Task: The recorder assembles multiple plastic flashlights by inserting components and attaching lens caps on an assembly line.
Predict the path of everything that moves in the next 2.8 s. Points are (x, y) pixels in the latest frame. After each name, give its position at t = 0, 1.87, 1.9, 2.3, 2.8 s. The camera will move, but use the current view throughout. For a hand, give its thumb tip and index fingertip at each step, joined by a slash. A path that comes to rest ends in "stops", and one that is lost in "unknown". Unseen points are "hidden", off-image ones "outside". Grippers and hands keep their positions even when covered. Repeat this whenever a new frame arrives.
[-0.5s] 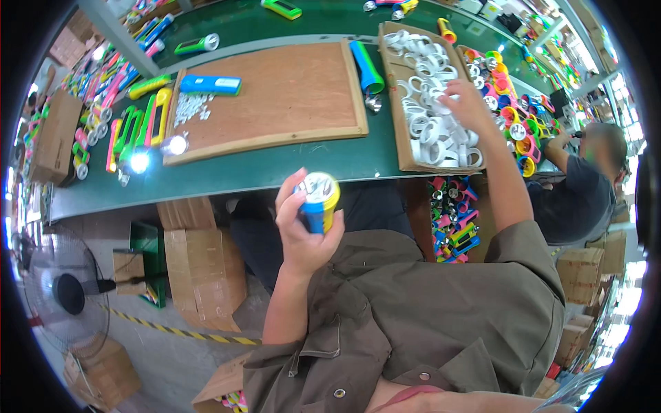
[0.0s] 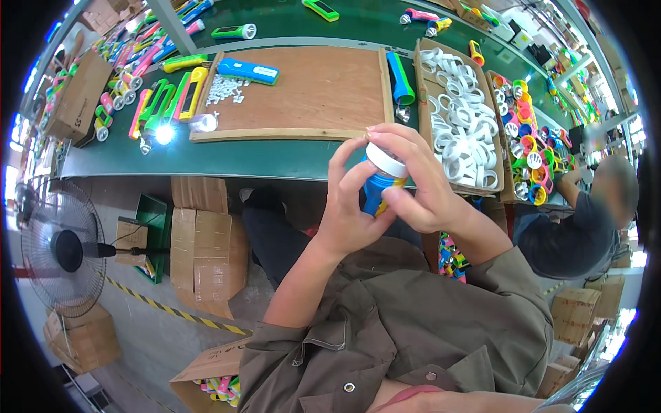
blue and yellow flashlight: (379, 190) (371, 188) (371, 189) (371, 214) (369, 185)
white plastic lens ring: (387, 159) (377, 157) (377, 157) (376, 167) (378, 172)
left hand: (395, 198)/(375, 160) (396, 183)/(379, 165) (393, 184)/(377, 167) (394, 193)/(394, 191) (394, 191)/(377, 162)
right hand: (387, 188)/(378, 136) (401, 165)/(361, 139) (410, 142)/(361, 136) (358, 174)/(320, 171) (384, 205)/(342, 118)

